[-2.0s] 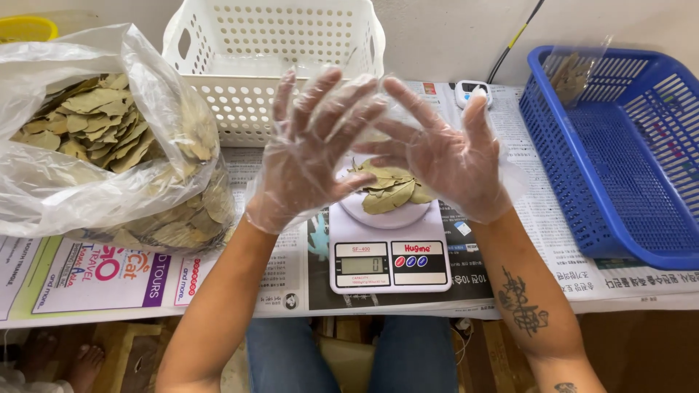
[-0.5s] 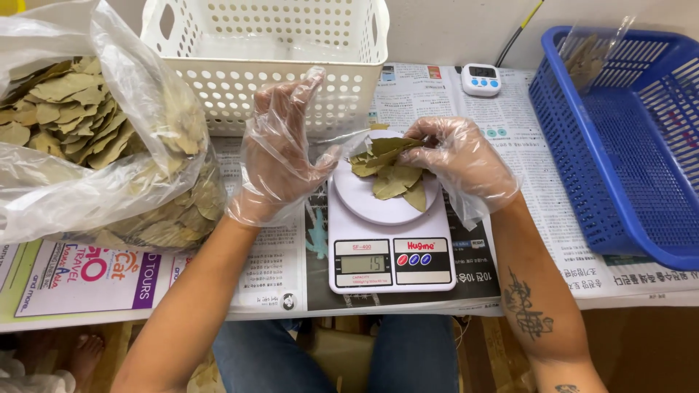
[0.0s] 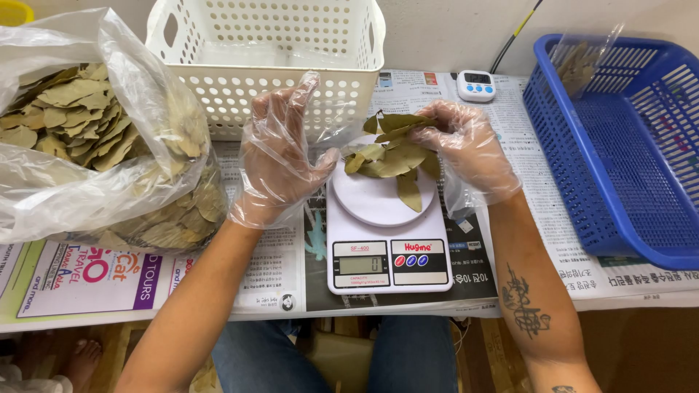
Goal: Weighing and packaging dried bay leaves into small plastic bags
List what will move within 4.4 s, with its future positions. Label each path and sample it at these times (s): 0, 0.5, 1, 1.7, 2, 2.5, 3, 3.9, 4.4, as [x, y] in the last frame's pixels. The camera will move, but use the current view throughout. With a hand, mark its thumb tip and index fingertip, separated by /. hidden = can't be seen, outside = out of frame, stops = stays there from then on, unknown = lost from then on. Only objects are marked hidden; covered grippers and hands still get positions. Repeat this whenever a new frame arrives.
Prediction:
small clear plastic bag: [333, 133] [340, 144] [344, 147] [351, 149] [358, 142] [353, 149] [339, 142] [328, 134] [328, 129]
bunch of large dried bay leaves: [395, 140] [421, 107] [392, 148] [373, 151] [387, 140] [361, 158] [341, 151] [329, 137] [327, 133]
bunch of small dried bay leaves: hidden [393, 166] [393, 166] [393, 166] [393, 166] [393, 166] [393, 166] [393, 166] [365, 150]
left hand: [336, 147]/[305, 81] [343, 162]/[323, 83] [352, 168]/[339, 91] [356, 157]/[346, 99] [362, 181]/[353, 108] [355, 173]/[348, 100] [354, 160]/[326, 85] [344, 147]/[303, 80] [340, 148]/[299, 82]
right hand: [407, 134]/[401, 122] [427, 101]/[434, 93] [405, 134]/[396, 130] [377, 139]/[387, 125] [401, 120]/[415, 115] [373, 148]/[382, 128] [399, 135]/[394, 119] [454, 134]/[448, 130] [352, 207]/[333, 156]

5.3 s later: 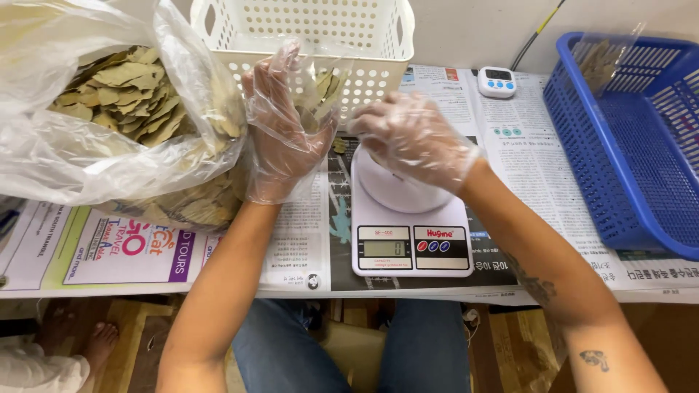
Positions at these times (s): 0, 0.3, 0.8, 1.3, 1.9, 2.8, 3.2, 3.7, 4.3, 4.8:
small clear plastic bag: [319, 90] [312, 83] [318, 86] [327, 96] [356, 123] [361, 129] [369, 132] [362, 115] [363, 113] [359, 121]
bunch of large dried bay leaves: [321, 93] [314, 83] [320, 85] [328, 98] [356, 125] [362, 131] [369, 137] [364, 116] [359, 112] [353, 126]
bunch of small dried bay leaves: hidden hidden [405, 160] [395, 155] [406, 157] [405, 153] [418, 152] [416, 148] [455, 88] [372, 105]
left hand: [336, 114]/[271, 72] [331, 102]/[262, 67] [334, 108]/[270, 70] [339, 118]/[284, 74] [371, 140]/[336, 92] [372, 149]/[363, 84] [378, 154]/[371, 89] [364, 132]/[374, 87] [371, 147]/[377, 93] [384, 154]/[372, 88]
right hand: [359, 139]/[360, 135] [327, 131]/[328, 139] [391, 110]/[389, 130] [392, 176]/[378, 142] [392, 188]/[375, 150] [396, 160]/[388, 139] [405, 152]/[425, 127] [409, 153]/[412, 143] [451, 99]/[440, 95] [388, 96]/[356, 86]

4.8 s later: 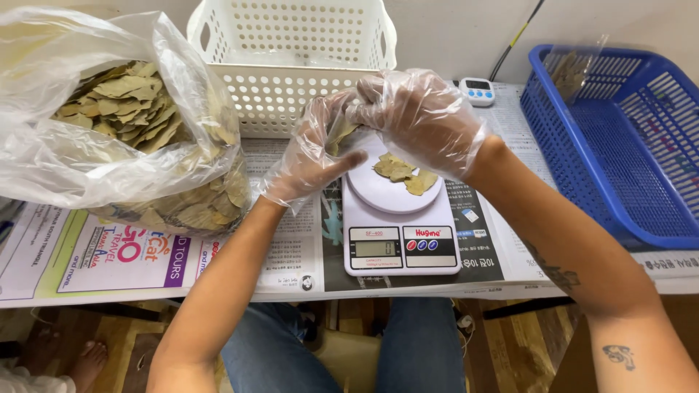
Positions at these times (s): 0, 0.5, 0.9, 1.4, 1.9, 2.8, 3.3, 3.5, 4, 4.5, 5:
small clear plastic bag: [346, 126] [346, 116] [402, 110] [402, 109] [384, 95] [384, 103] [387, 107] [381, 103] [370, 103] [381, 96] [387, 90]
bunch of large dried bay leaves: [341, 131] [338, 120] [399, 114] [398, 116] [379, 98] [380, 104] [384, 108] [377, 103] [369, 102] [380, 96] [387, 89]
left hand: [371, 155]/[357, 96] [379, 136]/[320, 65] [377, 122]/[367, 96] [374, 112]/[378, 104] [378, 127]/[375, 110] [374, 116]/[376, 103] [375, 118]/[377, 107] [367, 117]/[367, 104] [361, 108]/[356, 97] [371, 106]/[363, 100] [385, 111]/[376, 101]
right hand: [373, 102]/[343, 93] [363, 122]/[365, 118] [437, 79]/[421, 84] [424, 96]/[415, 87] [392, 86]/[384, 80] [407, 105]/[396, 108] [386, 102]/[386, 100] [391, 75]/[382, 90] [473, 92]/[464, 81] [390, 108]/[397, 93] [395, 105]/[406, 98]

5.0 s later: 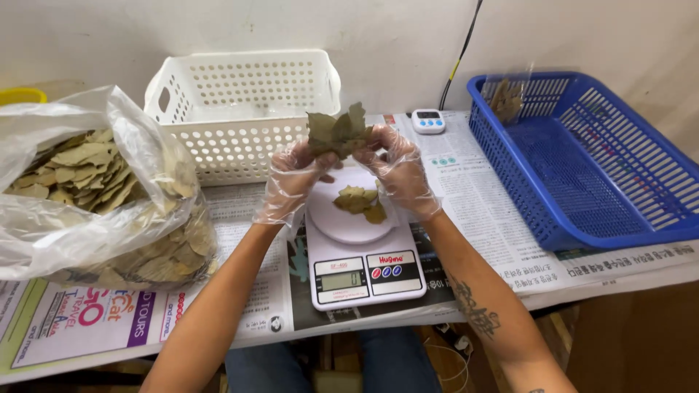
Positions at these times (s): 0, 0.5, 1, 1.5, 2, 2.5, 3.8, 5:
small clear plastic bag: [337, 133] [338, 148] [341, 160] [336, 151] [351, 149] [516, 61] [508, 108] [500, 94]
bunch of large dried bay leaves: [337, 132] [338, 146] [341, 163] [335, 152] [349, 149] [516, 63] [507, 113] [501, 99]
left hand: [338, 151]/[330, 143] [345, 152]/[336, 148] [344, 154]/[337, 152] [319, 146]/[321, 151] [348, 143]/[343, 141] [489, 71]/[496, 58] [509, 98]/[510, 75] [306, 53]/[313, 48]
right hand: [345, 146]/[355, 139] [352, 143]/[355, 139] [341, 153]/[347, 144] [348, 151]/[353, 142] [359, 158]/[364, 126] [541, 79]/[550, 56] [509, 127]/[522, 110] [383, 107]/[374, 99]

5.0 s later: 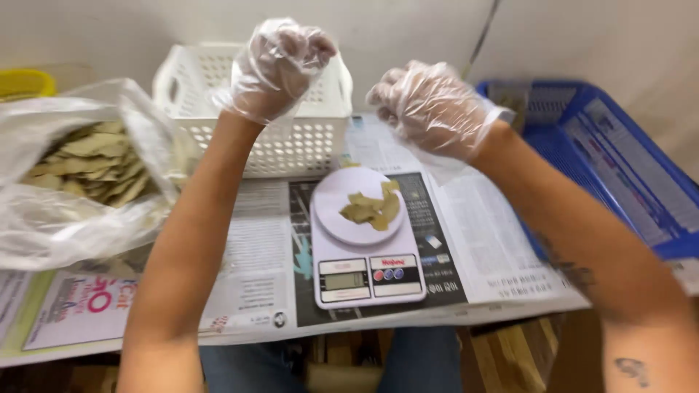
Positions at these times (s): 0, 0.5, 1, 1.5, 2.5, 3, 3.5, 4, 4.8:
small clear plastic bag: hidden hidden hidden [281, 87] [366, 46] [353, 121] [362, 130] [358, 137] [357, 139]
left hand: [311, 49]/[319, 44] [279, 107]/[262, 98] [296, 124]/[284, 118] [273, 94]/[272, 95] [308, 24]/outside [340, 112]/[333, 110] [313, 120]/[313, 115] [342, 140]/[325, 127] [338, 139]/[323, 128]
right hand: [387, 111]/[377, 101] [310, 95]/[314, 95] [310, 119]/[310, 106] [297, 106]/[294, 93] [394, 26]/[385, 31] [380, 115]/[382, 115] [389, 126]/[391, 150] [376, 130]/[387, 150] [373, 129]/[379, 144]

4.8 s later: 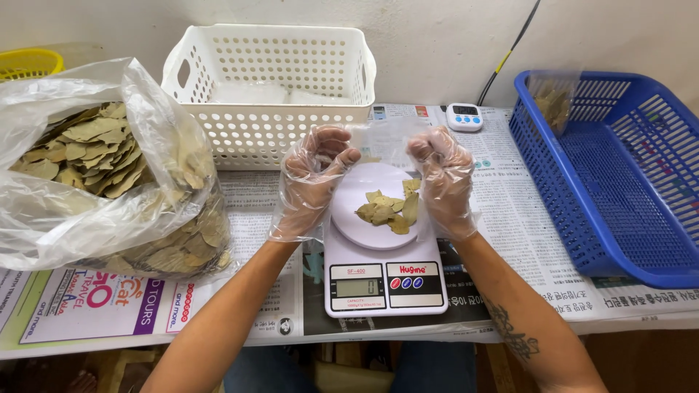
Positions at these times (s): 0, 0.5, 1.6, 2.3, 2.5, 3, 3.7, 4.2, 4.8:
small clear plastic bag: [384, 147] [387, 143] [380, 145] [382, 145] [382, 140] [395, 130] [408, 91] [426, 96] [386, 165]
left hand: [364, 147]/[347, 133] [361, 145]/[344, 113] [359, 148]/[343, 136] [367, 152]/[346, 141] [361, 150]/[356, 146] [348, 144]/[363, 122] [352, 182]/[381, 115] [388, 187]/[384, 144] [348, 177]/[380, 133]
right hand: [404, 136]/[409, 153] [418, 135]/[421, 163] [408, 147]/[419, 177] [399, 145]/[410, 166] [388, 153]/[401, 153] [399, 144]/[429, 119] [377, 173]/[398, 133] [431, 125]/[427, 123] [387, 168]/[391, 153]

